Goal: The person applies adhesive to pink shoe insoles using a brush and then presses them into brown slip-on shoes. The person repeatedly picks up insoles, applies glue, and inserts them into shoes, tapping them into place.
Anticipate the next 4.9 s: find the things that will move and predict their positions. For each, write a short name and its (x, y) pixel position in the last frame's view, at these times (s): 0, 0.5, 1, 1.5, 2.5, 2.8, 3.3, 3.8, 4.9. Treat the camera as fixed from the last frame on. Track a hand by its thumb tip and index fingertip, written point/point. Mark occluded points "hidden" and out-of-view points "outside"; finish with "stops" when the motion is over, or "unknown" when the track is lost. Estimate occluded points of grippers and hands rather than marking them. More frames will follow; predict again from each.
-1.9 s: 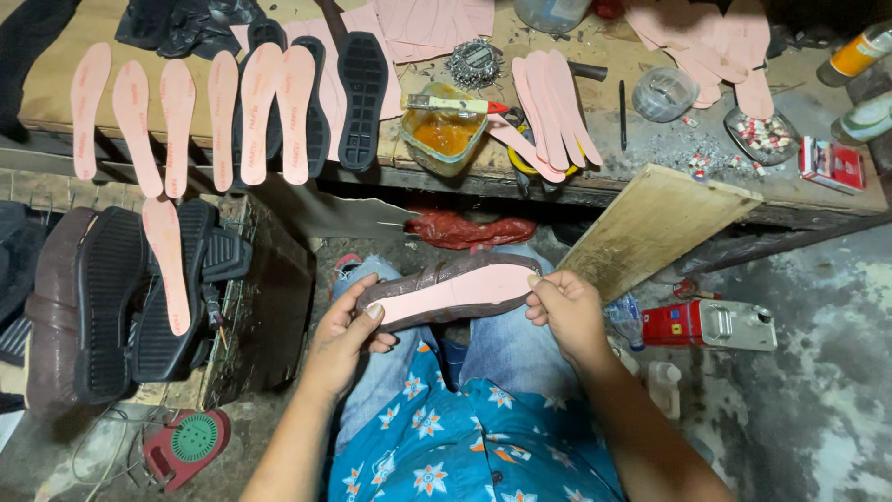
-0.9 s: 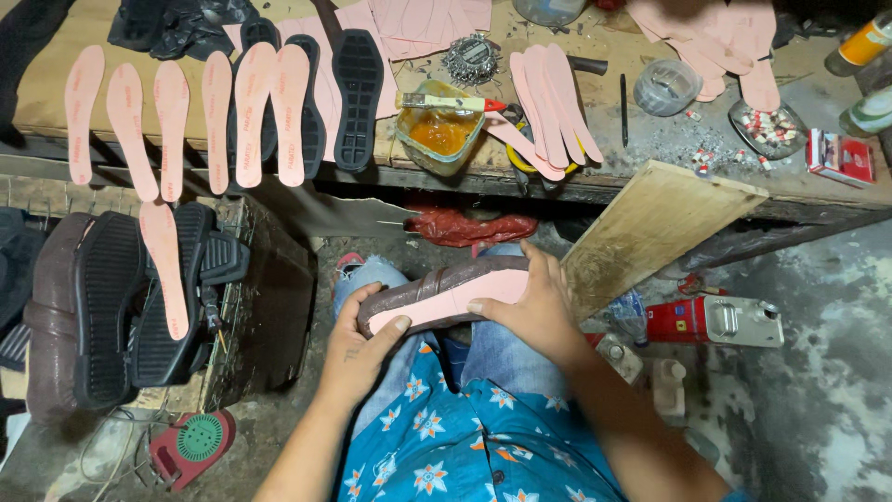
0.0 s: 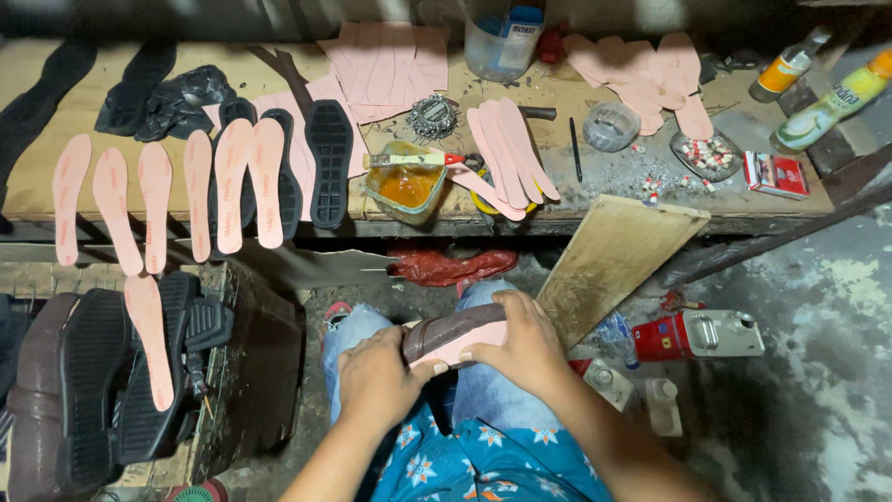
brown slip-on shoe on a last: (454, 335) (458, 335) (457, 334) (458, 336) (452, 326) (434, 334) stops
hammer with wooden handle: (537, 114) (537, 114) (537, 114) (537, 114) (594, 133) (497, 334) (470, 349) (443, 351) (436, 348)
pink insole: (463, 344) (468, 343) (465, 343) (468, 344) (454, 324) (429, 331) (426, 330) (440, 322) (439, 325)
bunch of pink insoles: (506, 153) (506, 153) (493, 140) (472, 154) (488, 159) stops
left hand: (442, 370)/(407, 337) (444, 367)/(408, 331) (442, 369)/(410, 331) (444, 369)/(409, 334) (414, 344)/(391, 323) (400, 341)/(391, 329) (382, 338)/(364, 323) (381, 339)/(360, 325) (396, 377)/(367, 316)
right hand: (470, 352)/(497, 296) (489, 276)/(498, 257) (484, 174)/(506, 134) (479, 177)/(472, 149) (581, 159)/(592, 141) (507, 371)/(498, 334) (476, 381)/(493, 354) (450, 382)/(470, 342) (447, 386)/(460, 359)

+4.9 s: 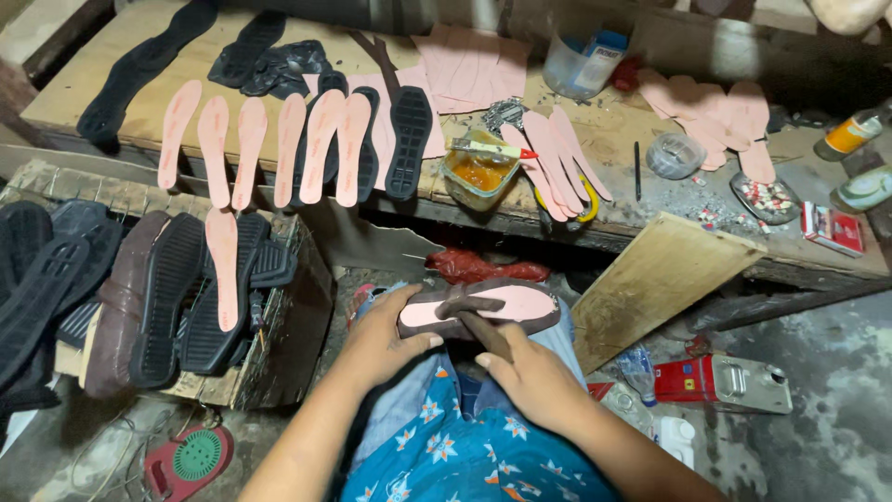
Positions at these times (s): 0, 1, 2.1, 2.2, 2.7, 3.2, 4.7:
brown slip-on shoe on a last: (477, 308) (503, 313) (497, 308) (498, 309) (494, 313) (487, 315) (471, 315)
hammer with wooden handle: (479, 325) (587, 317) (538, 337) (529, 334) (542, 317) (588, 302) (553, 318)
pink insole: (485, 304) (506, 306) (498, 299) (496, 299) (491, 307) (487, 309) (471, 312)
left hand: (438, 344)/(420, 284) (454, 348)/(477, 277) (450, 343)/(468, 276) (451, 343)/(470, 275) (444, 337)/(469, 276) (440, 329)/(416, 270) (436, 346)/(417, 301)
right hand: (484, 361)/(497, 341) (582, 357)/(595, 312) (534, 373)/(544, 335) (527, 368)/(534, 327) (548, 364)/(555, 315) (580, 341)/(602, 289) (551, 366)/(564, 309)

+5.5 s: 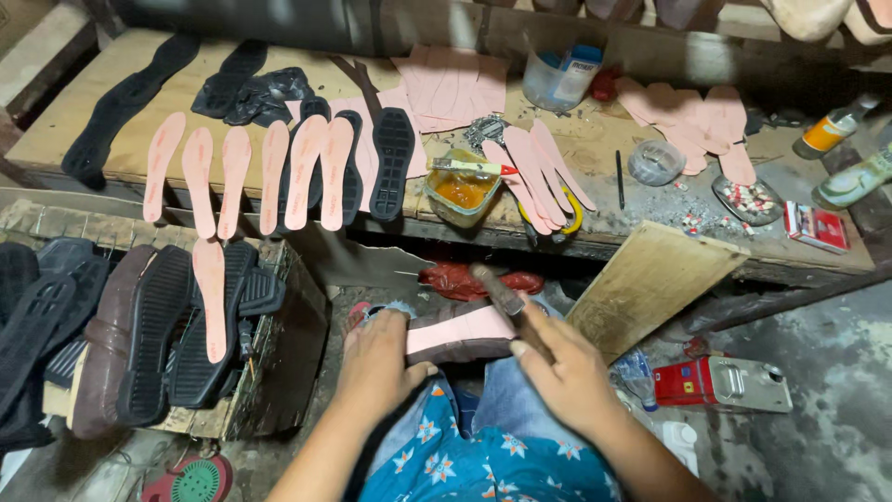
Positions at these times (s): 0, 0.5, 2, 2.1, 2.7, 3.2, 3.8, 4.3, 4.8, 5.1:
brown slip-on shoe on a last: (454, 335) (486, 331) (627, 153) (704, 90) outside outside stops
brown slip-on shoe on a last: hidden hidden outside outside outside outside (545, 188) (501, 320) (464, 354) (455, 357)
hammer with wooden handle: (516, 312) (587, 204) hidden (588, 213) stops
pink insole: (454, 329) (486, 328) (562, 130) (636, 85) hidden hidden hidden hidden hidden hidden
left hand: (432, 370)/(406, 321) (450, 366)/(439, 304) (435, 314)/(410, 276) (420, 319)/(403, 297) (408, 321)/(398, 316) (408, 320)/(400, 316) (467, 324)/(452, 290) (448, 363)/(445, 294) (430, 336)/(415, 310) (303, 260)/(309, 257)
right hand: (520, 354)/(528, 301) (580, 235)/(604, 208) (660, 261)/(618, 222) (720, 211)/(680, 174) outside outside (609, 248)/(562, 230) (561, 274)/(560, 259) (508, 315)/(504, 308) (511, 312)/(509, 309)

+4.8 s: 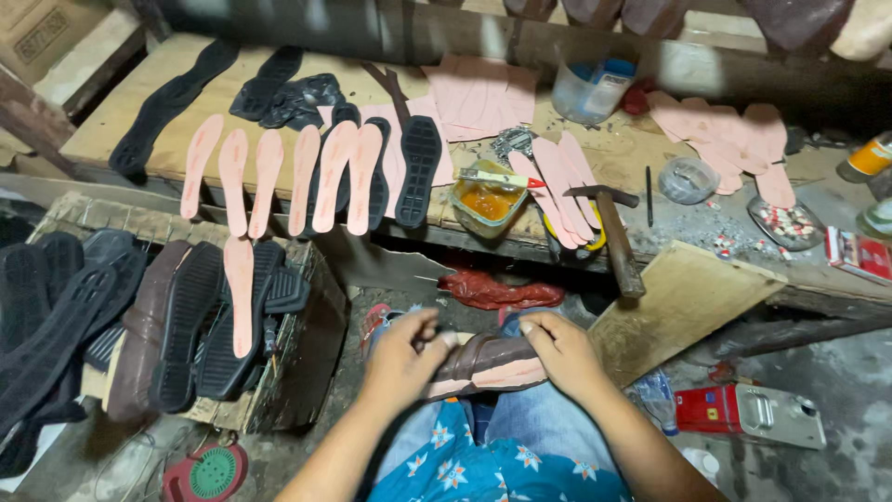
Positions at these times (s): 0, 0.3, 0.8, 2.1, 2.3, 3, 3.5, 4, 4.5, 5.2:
brown slip-on shoe on a last: (481, 365) (472, 368) (469, 365) (480, 352) (484, 343) (482, 344) (481, 345) (486, 345) (482, 345) (477, 346)
pink insole: (302, 179) (302, 179) (301, 172) (512, 326) (495, 340) (487, 342) (486, 346) (486, 346) (484, 344) (465, 355)
left hand: (448, 344)/(434, 318) (328, 262)/(333, 259) (292, 224)/(293, 222) (431, 362)/(408, 319) (438, 373)/(420, 318) (420, 363)/(414, 322) (414, 357)/(417, 329) (412, 354)/(416, 329) (413, 353)/(417, 329) (449, 360)/(418, 338)
right hand: (527, 328)/(523, 321) (531, 326)/(528, 322) (531, 327)/(528, 324) (589, 333)/(582, 331) (572, 338)/(565, 337) (560, 341)/(552, 338) (555, 343)/(551, 341) (562, 342)/(566, 344) (556, 340)/(573, 336) (475, 365)/(484, 321)

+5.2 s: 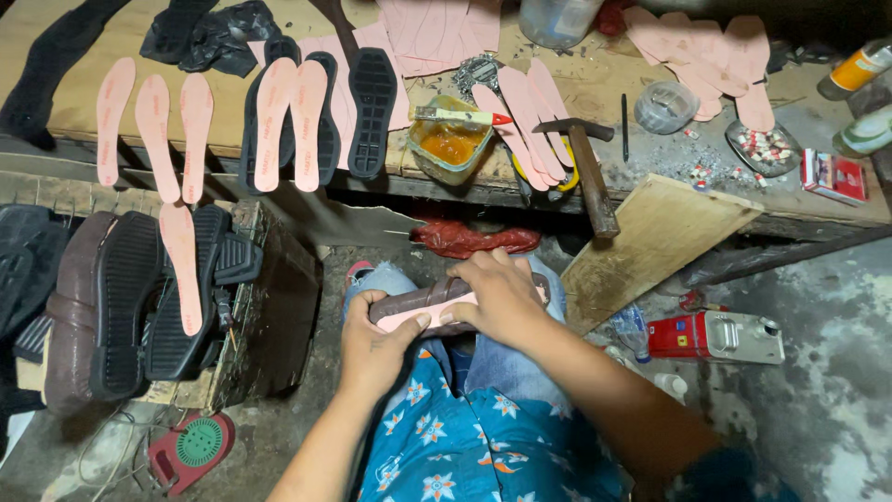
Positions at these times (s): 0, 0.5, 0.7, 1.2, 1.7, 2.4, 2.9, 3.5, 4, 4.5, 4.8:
hammer with wooden handle: (587, 172) (587, 172) (585, 158) (548, 299) (540, 302) (580, 321) (549, 290) (507, 319) (486, 305) (471, 323) (436, 332)
pink insole: (435, 314) (459, 297) (461, 294) (457, 285) (458, 283) (459, 287) (456, 286) (452, 285) (448, 288) (462, 286) (464, 291)
left hand: (420, 318)/(387, 298) (419, 306)/(391, 287) (414, 302)/(393, 283) (410, 284)/(396, 277) (409, 283)/(398, 277) (409, 288)/(397, 280) (407, 285)/(397, 278) (408, 281)/(398, 275) (398, 287)/(396, 280) (398, 293)/(391, 279) (415, 330)/(393, 278)
right hand: (449, 321)/(455, 275) (554, 230)/(574, 198) (571, 204)/(605, 162) (526, 332)/(525, 309) (543, 333)/(560, 317) (576, 343)/(590, 330) (549, 330)/(555, 323) (508, 349)/(526, 336) (498, 344)/(514, 326) (484, 355)/(495, 337) (446, 361)/(465, 344)

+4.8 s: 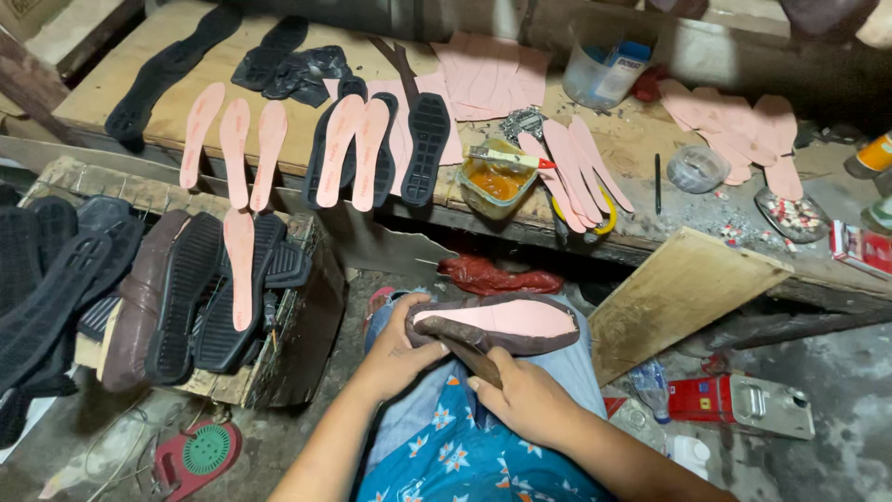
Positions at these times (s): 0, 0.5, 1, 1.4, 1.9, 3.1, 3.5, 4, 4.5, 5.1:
brown slip-on shoe on a last: (493, 325) (489, 323) (488, 327) (506, 327) (498, 277) outside outside hidden hidden hidden
brown slip-on shoe on a last: hidden hidden outside outside outside outside outside outside (495, 268) (512, 330)
hammer with wooden handle: (468, 353) (476, 332) (610, 205) (593, 189) (604, 202) stops
pink insole: (496, 318) (495, 318) (488, 323) (517, 322) hidden hidden hidden hidden hidden hidden
left hand: (446, 351)/(430, 299) (441, 336)/(429, 302) (440, 342)/(416, 309) (479, 369)/(472, 288) (516, 319)/(517, 282) (418, 306)/(409, 300) (426, 297)/(418, 298) (443, 302)/(428, 298) (523, 316)/(497, 259) (474, 349)/(487, 296)
right hand: (474, 383)/(493, 369) (483, 368)/(495, 352) (595, 245)/(621, 221) (594, 223)/(616, 196) (538, 382)/(541, 311) outside outside outside (565, 333)/(543, 316) (543, 331)/(556, 299)

